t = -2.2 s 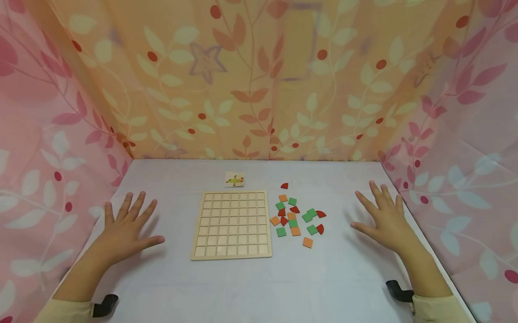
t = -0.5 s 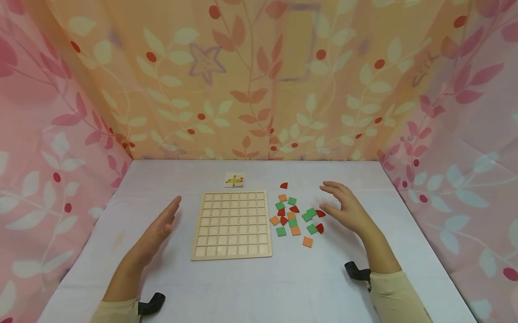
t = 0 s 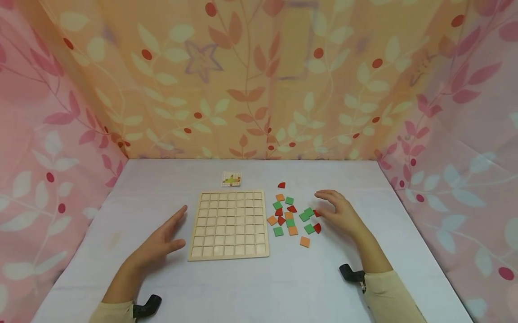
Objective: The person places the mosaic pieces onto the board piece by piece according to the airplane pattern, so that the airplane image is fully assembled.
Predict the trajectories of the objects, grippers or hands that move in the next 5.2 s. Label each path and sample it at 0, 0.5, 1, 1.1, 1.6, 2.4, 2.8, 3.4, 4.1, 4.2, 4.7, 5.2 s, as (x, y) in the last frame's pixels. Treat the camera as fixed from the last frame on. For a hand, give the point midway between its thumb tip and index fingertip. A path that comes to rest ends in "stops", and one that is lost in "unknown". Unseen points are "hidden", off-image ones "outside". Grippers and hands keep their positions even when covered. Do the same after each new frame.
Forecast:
red quarter-circle mosaic piece: (316, 213) (316, 213) (316, 213) (318, 213) (317, 213) (316, 207) (303, 201) (284, 195) (264, 203) (262, 204) (258, 209) (257, 210)
left hand: (185, 226) (192, 237) stops
right hand: (317, 203) (318, 209) (316, 213) (316, 213) (316, 215) (314, 209) (301, 203) (281, 197) (261, 205) (258, 206) (254, 210) (253, 211)

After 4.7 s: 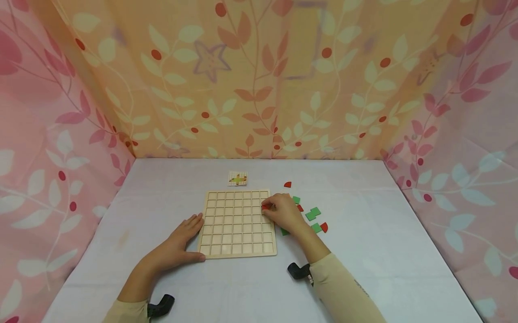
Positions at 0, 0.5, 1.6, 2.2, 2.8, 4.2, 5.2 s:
right hand: (260, 209) (260, 210) (261, 210) (283, 205) (301, 217) (309, 245) (310, 243)

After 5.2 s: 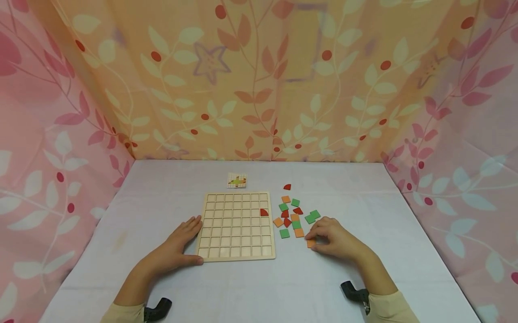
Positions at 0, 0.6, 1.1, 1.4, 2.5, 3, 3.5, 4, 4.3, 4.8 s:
orange square mosaic piece: (311, 243) (309, 234) (301, 221) (286, 212) (266, 215) (265, 219) stops
right hand: (308, 246) (306, 237) (299, 224) (283, 214) (263, 216) (261, 220) stops

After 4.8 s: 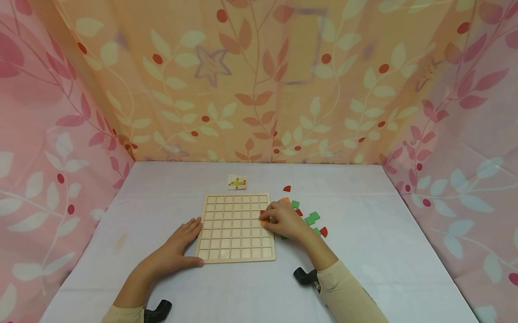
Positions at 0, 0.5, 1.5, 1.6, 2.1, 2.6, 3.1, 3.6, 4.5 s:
right hand: (260, 224) (262, 219) (308, 220) (314, 221) (324, 230) stops

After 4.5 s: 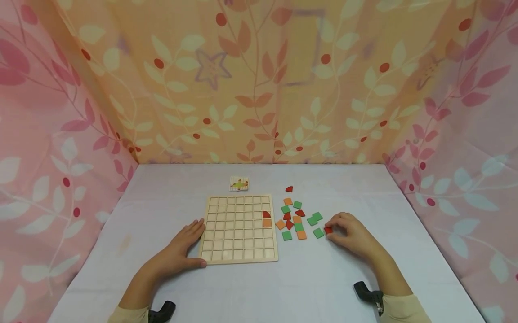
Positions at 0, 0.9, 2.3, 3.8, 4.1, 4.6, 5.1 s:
red quarter-circle mosaic piece: (328, 230) (321, 217) (274, 219) (267, 231) stops
right hand: (326, 233) (319, 220) (270, 223) (264, 235) (264, 234) (263, 234) (266, 229)

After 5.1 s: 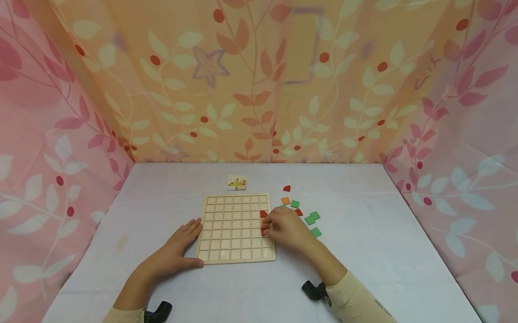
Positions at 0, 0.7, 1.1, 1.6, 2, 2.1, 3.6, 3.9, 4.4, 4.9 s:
orange square mosaic piece: hidden (278, 224) (278, 224) (278, 225) (278, 225) (278, 225) (270, 217) (263, 217) (255, 223) (254, 224)
right hand: (264, 229) (274, 223) (276, 224) (274, 226) (274, 226) (275, 226) (267, 219) (259, 219) (251, 224) (251, 224)

